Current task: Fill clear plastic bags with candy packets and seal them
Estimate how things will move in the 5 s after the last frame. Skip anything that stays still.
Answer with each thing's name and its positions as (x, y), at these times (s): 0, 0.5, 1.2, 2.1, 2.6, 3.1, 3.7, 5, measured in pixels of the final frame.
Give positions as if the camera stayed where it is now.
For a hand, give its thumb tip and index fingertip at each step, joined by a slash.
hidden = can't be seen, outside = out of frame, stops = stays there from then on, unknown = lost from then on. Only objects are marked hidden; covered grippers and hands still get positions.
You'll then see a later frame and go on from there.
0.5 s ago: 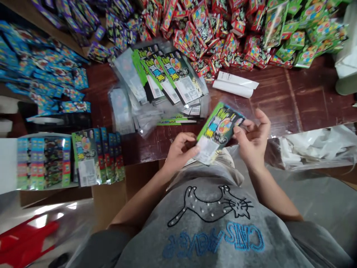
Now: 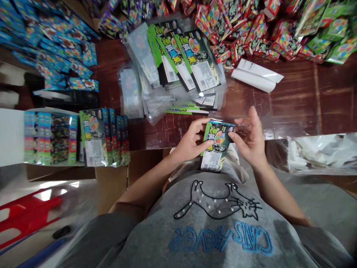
filled green and black candy bag: (216, 145) (215, 146) (216, 150) (216, 156) (169, 143) (101, 134) hidden hidden
stack of filled candy bags: (103, 138) (103, 138) (103, 138) (103, 138) (103, 138) (108, 138) (149, 144) (130, 135)
left hand: (213, 143)/(209, 122) (206, 127)/(203, 127) (213, 128)/(212, 127) (215, 139)/(215, 138) (123, 158)/(115, 147) (91, 156)/(104, 153) (121, 152)/(143, 152) (92, 145)/(92, 139)
right hand: (230, 136)/(251, 105) (227, 134)/(255, 104) (227, 132)/(242, 98) (221, 139)/(223, 130) (160, 120)/(161, 116) (88, 114)/(93, 112) (122, 142)/(127, 141) (146, 139)/(111, 127)

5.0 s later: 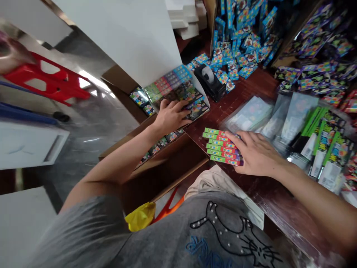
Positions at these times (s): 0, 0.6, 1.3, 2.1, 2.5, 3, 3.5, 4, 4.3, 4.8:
stack of filled candy bags: (228, 147) (228, 147) (222, 148) (218, 165) (176, 138) (168, 135) (189, 130) (181, 129) (183, 128) (196, 127)
green printed display box with candy bags: (177, 95) (178, 97) (185, 104) (193, 112) (189, 101) (192, 103) (196, 106) stops
left hand: (191, 122)/(192, 116) (188, 110)/(185, 104) unknown
right hand: (236, 163)/(227, 134) (237, 163)/(226, 152) (234, 160)/(223, 133) (231, 176)/(215, 141) (207, 137)/(190, 130) (206, 145)/(197, 126) (210, 135)/(188, 111) (202, 140)/(180, 121) (197, 140)/(182, 127) (204, 138)/(199, 135)

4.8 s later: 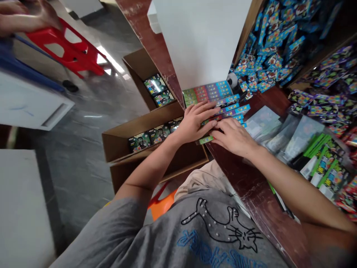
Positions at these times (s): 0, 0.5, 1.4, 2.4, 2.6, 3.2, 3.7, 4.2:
stack of filled candy bags: (222, 121) (227, 124) (219, 130) stops
green printed display box with candy bags: (212, 106) (212, 106) (212, 110) (213, 115) (220, 120) (233, 149) (216, 133) (220, 133)
filled green and black candy bag: hidden hidden (220, 136) (247, 119) (259, 121) (232, 117) (209, 106) hidden
left hand: (217, 125)/(221, 110) (209, 124)/(220, 112) (187, 80)/(187, 75) (190, 75)/(192, 80) (198, 73)/(199, 79) (216, 104)/(213, 108) (191, 92)/(192, 99) (184, 112)/(193, 103)
right hand: (214, 138)/(209, 134) (217, 135)/(203, 130) (226, 140)/(222, 133) (248, 128)/(235, 115) (253, 140)/(240, 125) (222, 128)/(212, 121) (209, 117)/(203, 103) (295, 96)/(270, 78)

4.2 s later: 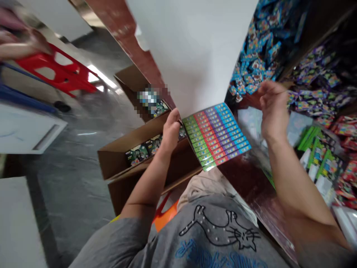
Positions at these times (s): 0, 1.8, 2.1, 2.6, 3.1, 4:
green printed display box with candy bags: (216, 136) (189, 108) stops
left hand: (178, 120)/(186, 110) (194, 133)/(196, 116) (195, 134)/(196, 117) (196, 133)/(196, 117) (205, 137)/(198, 116) (175, 123)/(174, 119)
right hand: (280, 94)/(255, 79) (220, 92)/(223, 96) (225, 92)/(227, 95) (226, 105)/(228, 106) (205, 135)/(213, 131) (204, 133)/(219, 122)

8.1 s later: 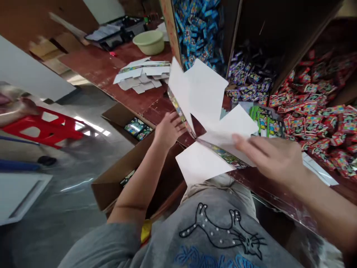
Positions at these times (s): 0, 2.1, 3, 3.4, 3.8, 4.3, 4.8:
empty white folding display box: (206, 130) (205, 164) (195, 136) (175, 128) (165, 124) (168, 113) (168, 113)
black tape dispenser: hidden (184, 110) (184, 110) (186, 100) (185, 105) (184, 104) (184, 107)
small bunch of blue candy packets: hidden (177, 94) (177, 94) (177, 94) (174, 93) (172, 99) hidden
left hand: (180, 108)/(185, 111) (184, 159)/(185, 161) (184, 154)/(173, 156) unknown
right hand: (242, 149)/(227, 142) (206, 163)/(213, 153) (203, 141)/(212, 133) (191, 106)/(191, 98) (175, 90)/(175, 90) (168, 99)/(169, 98) unknown

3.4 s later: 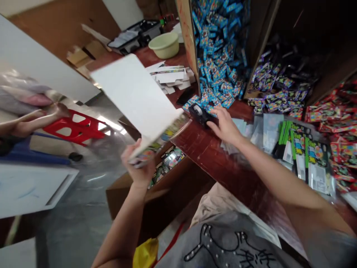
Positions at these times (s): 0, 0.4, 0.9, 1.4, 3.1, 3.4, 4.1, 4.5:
empty white folding display box: (188, 144) (177, 136) (181, 128) stops
small bunch of blue candy packets: (191, 103) (187, 103) (185, 109) hidden (314, 222) (321, 225) (316, 225) (316, 225)
small pile of clear plastic bags: (237, 134) (237, 134) (237, 134) (237, 134) (229, 136) (218, 139) stops
right hand: (208, 124)/(208, 114) (190, 101)/(189, 100) (182, 109)/(182, 108) unknown

